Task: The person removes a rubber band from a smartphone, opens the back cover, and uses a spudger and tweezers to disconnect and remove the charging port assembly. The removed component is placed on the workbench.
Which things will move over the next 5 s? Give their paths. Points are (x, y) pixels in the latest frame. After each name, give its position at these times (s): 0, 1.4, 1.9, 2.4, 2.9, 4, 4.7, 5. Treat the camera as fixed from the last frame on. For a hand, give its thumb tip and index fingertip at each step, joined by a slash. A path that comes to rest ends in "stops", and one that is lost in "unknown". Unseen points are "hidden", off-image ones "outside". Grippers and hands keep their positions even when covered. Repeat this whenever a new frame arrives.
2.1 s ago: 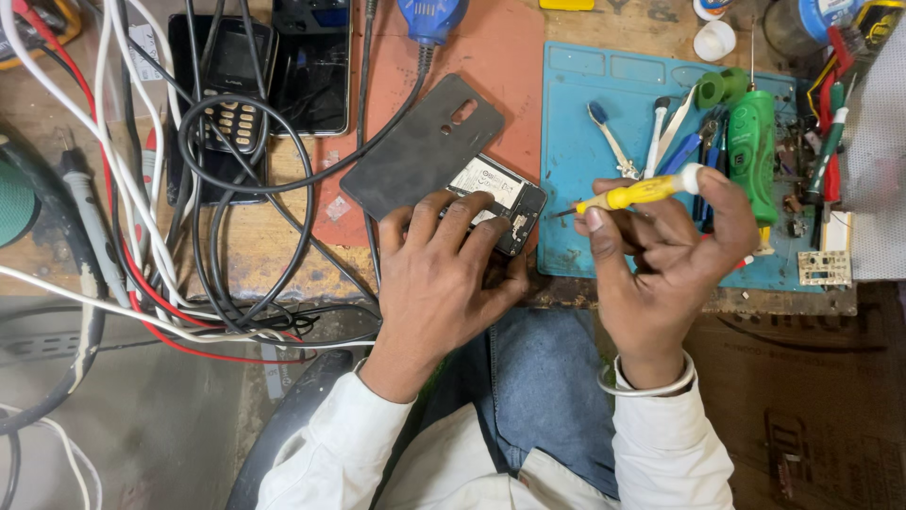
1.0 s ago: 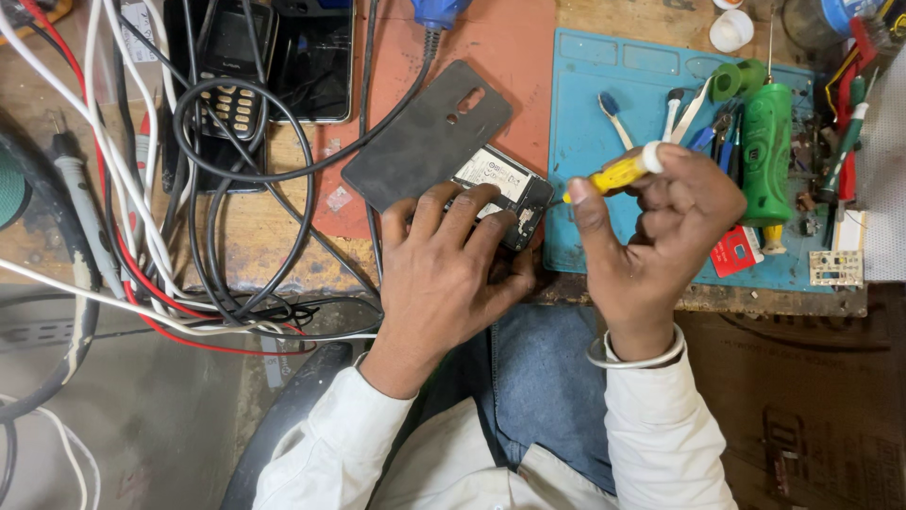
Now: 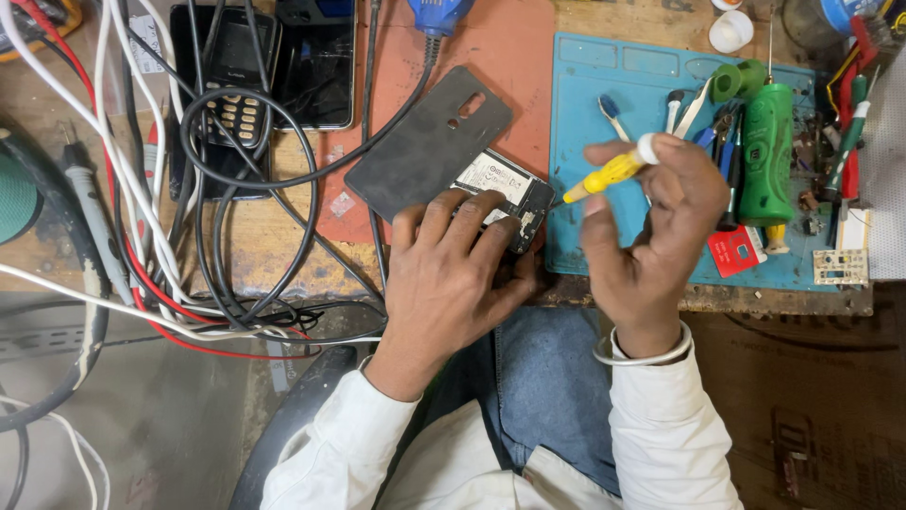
yellow screwdriver with white cap: (612, 173) (646, 169) (634, 177) (634, 177) (617, 175) (598, 169) (604, 168) (608, 164)
left hand: (521, 266)/(508, 222) (527, 259)/(515, 222) (525, 260)/(514, 223) (524, 264)/(515, 225) (525, 261)/(514, 224) (537, 258)/(495, 266) stops
right hand: (589, 191)/(660, 148) (609, 187)/(711, 150) (592, 195)/(689, 157) (593, 198)/(690, 156) (575, 200)/(665, 151) (572, 193)/(639, 142) (581, 190)/(650, 142) (572, 189)/(651, 121)

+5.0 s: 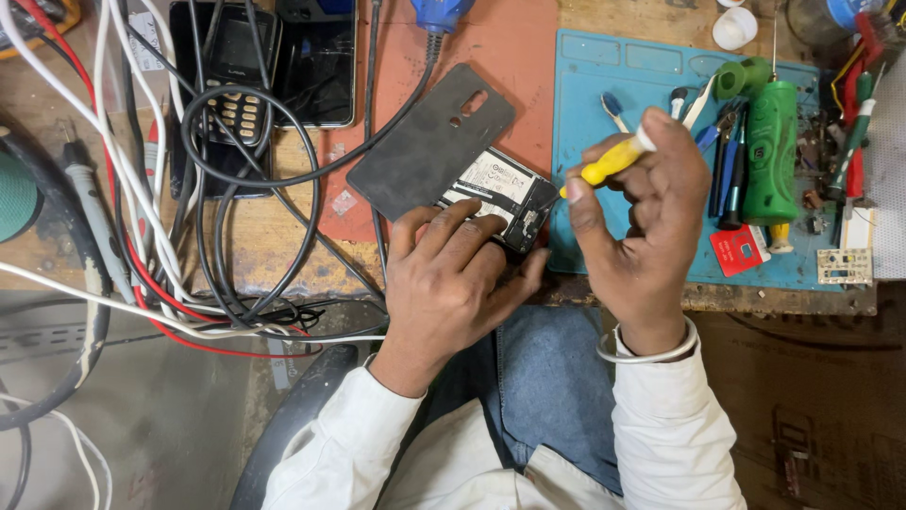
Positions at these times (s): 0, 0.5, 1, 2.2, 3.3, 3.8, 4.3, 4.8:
yellow screwdriver with white cap: (610, 163) (617, 157) (608, 162) (609, 195) (608, 187) (617, 193) (622, 196) (630, 220)
right hand: (574, 188)/(653, 120) (579, 187)/(668, 124) (568, 191)/(657, 129) (581, 220)/(658, 174) (572, 216)/(656, 160) (581, 215)/(662, 161) (575, 217)/(675, 165) (590, 235)/(699, 199)

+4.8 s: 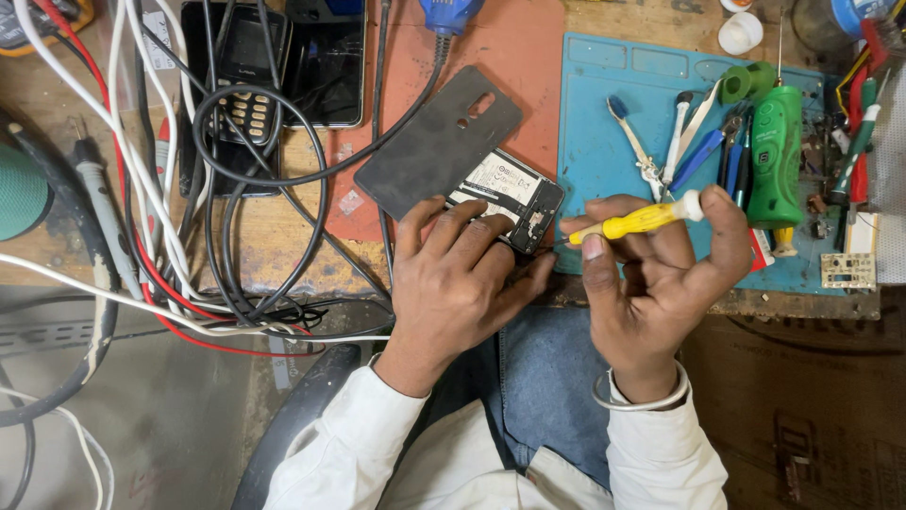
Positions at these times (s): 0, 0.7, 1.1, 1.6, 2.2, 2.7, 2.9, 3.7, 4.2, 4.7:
yellow screwdriver with white cap: (634, 222) (603, 225) (577, 231) (585, 224) (602, 207) (594, 218) (590, 217) (586, 222) (585, 215) (591, 211)
right hand: (594, 237)/(703, 202) (566, 245)/(652, 203) (549, 248)/(624, 208) (555, 246)/(632, 196) (566, 235)/(652, 185) (561, 243)/(637, 190) (561, 237)/(637, 185) (564, 241)/(629, 194) (558, 238)/(632, 183) (560, 237)/(631, 180)

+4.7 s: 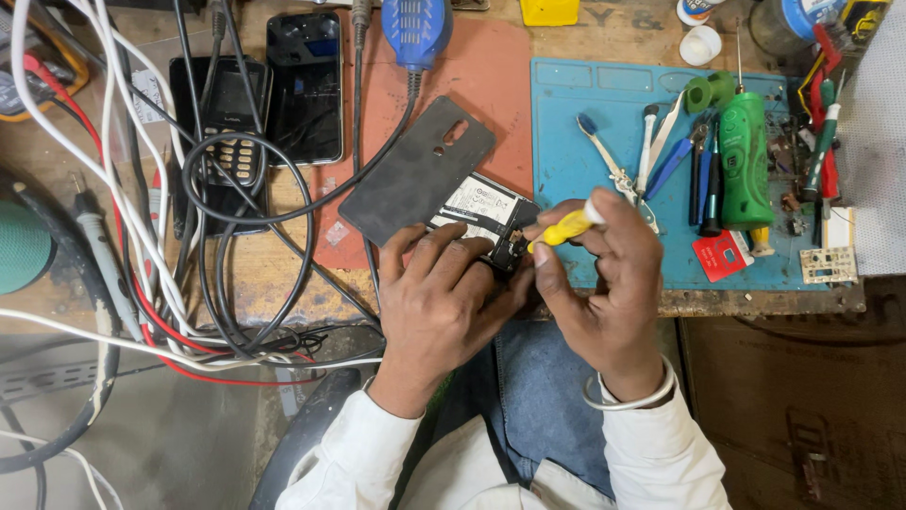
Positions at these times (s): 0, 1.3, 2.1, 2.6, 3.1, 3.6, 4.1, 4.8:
yellow screwdriver with white cap: (563, 228) (572, 246) (563, 251) (555, 251) (559, 240) (554, 240) (552, 241) (568, 235)
right hand: (539, 254)/(595, 198) (544, 266)/(623, 211) (535, 271)/(606, 219) (531, 268)/(587, 218) (547, 260)/(592, 211) (537, 260)/(588, 205) (536, 259)/(581, 205) (536, 262)/(596, 205)

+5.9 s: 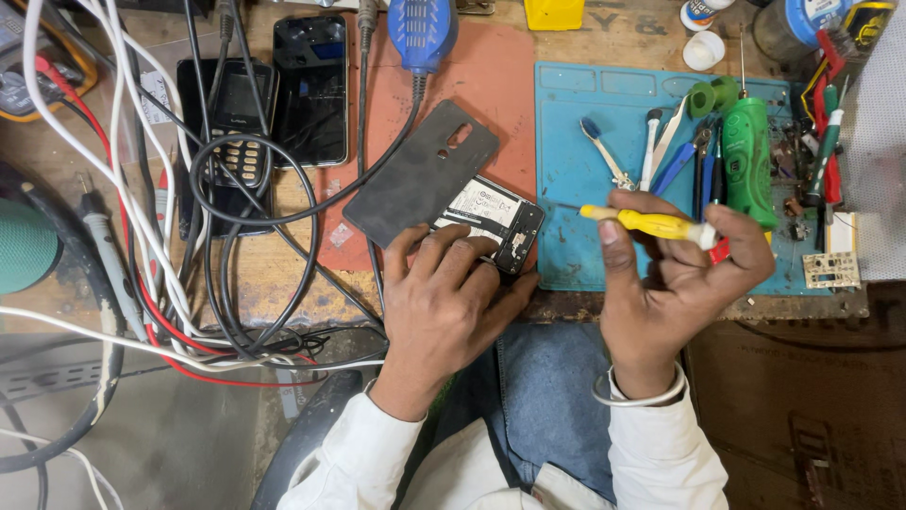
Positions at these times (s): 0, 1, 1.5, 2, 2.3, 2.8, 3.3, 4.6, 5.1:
yellow screwdriver with white cap: (644, 222) (590, 187) stops
curved metal tweezers: (667, 136) (667, 136) (660, 126) (749, 152) (817, 180) (618, 230) (609, 221) (639, 221) (615, 238)
green plastic spool: (712, 96) (712, 96) (663, 74) (647, 189) stops
right hand: (606, 227)/(693, 218) (679, 192)/(675, 170) (660, 146)/(679, 147) (711, 156)/(725, 159) (807, 174)/(822, 164) (576, 234)/(608, 213) (569, 229)/(594, 207) (599, 213)/(631, 205) (573, 240)/(614, 213)

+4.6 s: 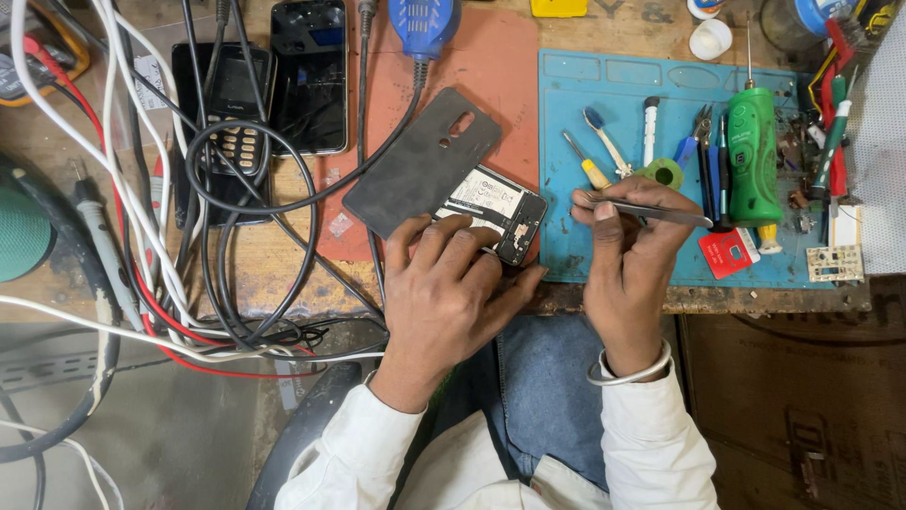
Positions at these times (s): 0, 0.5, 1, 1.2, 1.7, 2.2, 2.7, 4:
curved metal tweezers: (646, 211) (623, 228) (609, 219) stops
left hand: (534, 272)/(491, 278) (535, 269)/(492, 274) (535, 269)/(494, 272) (535, 269)/(494, 272) (534, 270)/(493, 273) (534, 268)/(494, 270) (532, 268)/(495, 271) (530, 254)/(530, 201)
right hand: (602, 205)/(634, 197) (575, 232)/(617, 205) (560, 232)/(602, 193) (560, 231)/(603, 190) (562, 231)/(605, 194) (562, 232)/(604, 200) stops

